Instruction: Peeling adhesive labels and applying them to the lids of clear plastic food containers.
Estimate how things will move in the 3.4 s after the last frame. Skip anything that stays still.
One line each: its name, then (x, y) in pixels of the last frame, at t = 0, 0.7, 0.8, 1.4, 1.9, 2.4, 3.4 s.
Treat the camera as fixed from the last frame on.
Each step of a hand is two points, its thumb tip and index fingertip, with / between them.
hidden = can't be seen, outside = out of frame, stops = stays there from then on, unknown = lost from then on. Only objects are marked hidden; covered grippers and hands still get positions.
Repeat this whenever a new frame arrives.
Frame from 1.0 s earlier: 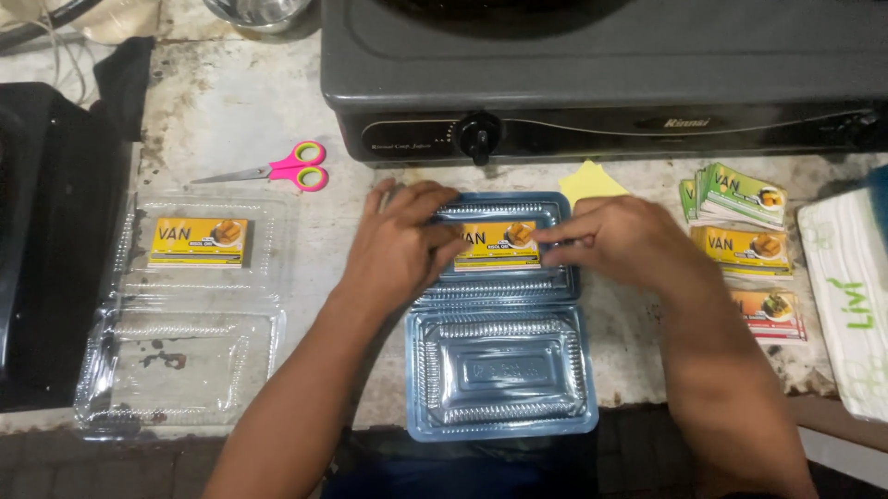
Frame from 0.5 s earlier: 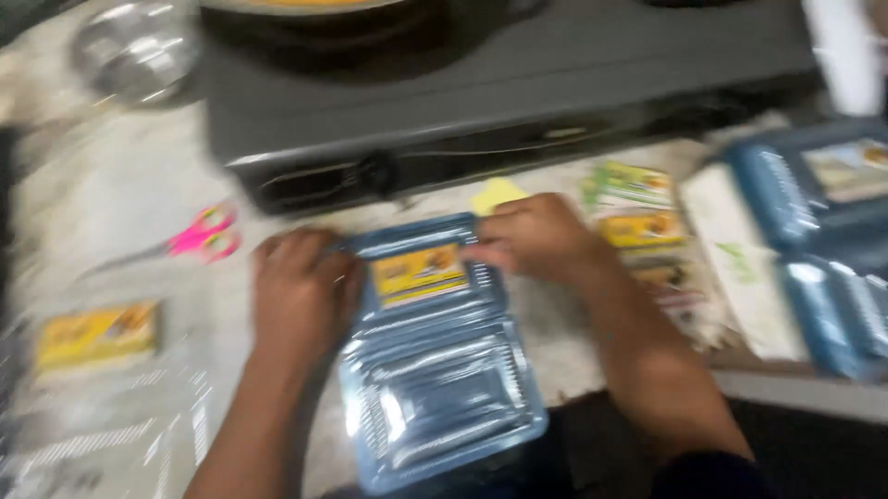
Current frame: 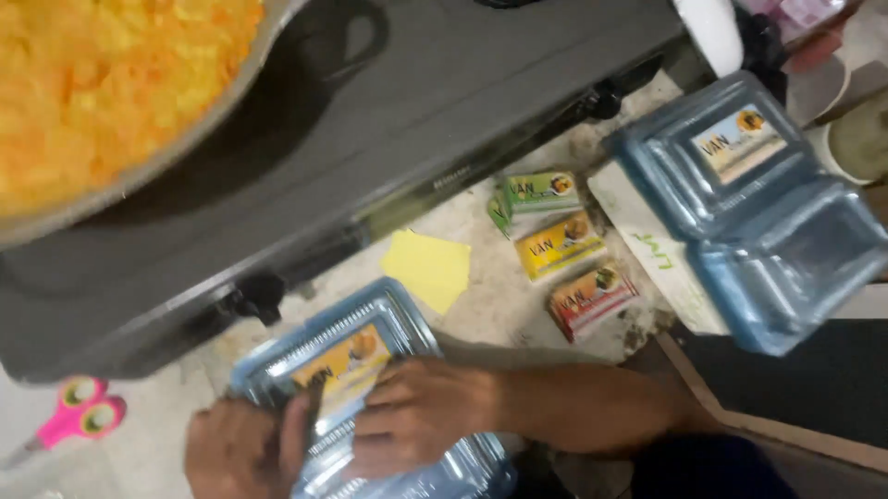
clear plastic clamshell container with yellow label: (382, 437) (382, 437) (382, 437) (382, 437) (382, 437) (375, 447) outside
left hand: (308, 398)/(269, 443) (293, 418)/(279, 454) (322, 454)/(300, 480) outside outside outside outside
right hand: (335, 476)/(382, 444) (363, 435)/(374, 425) (370, 427)/(400, 425) outside outside outside outside

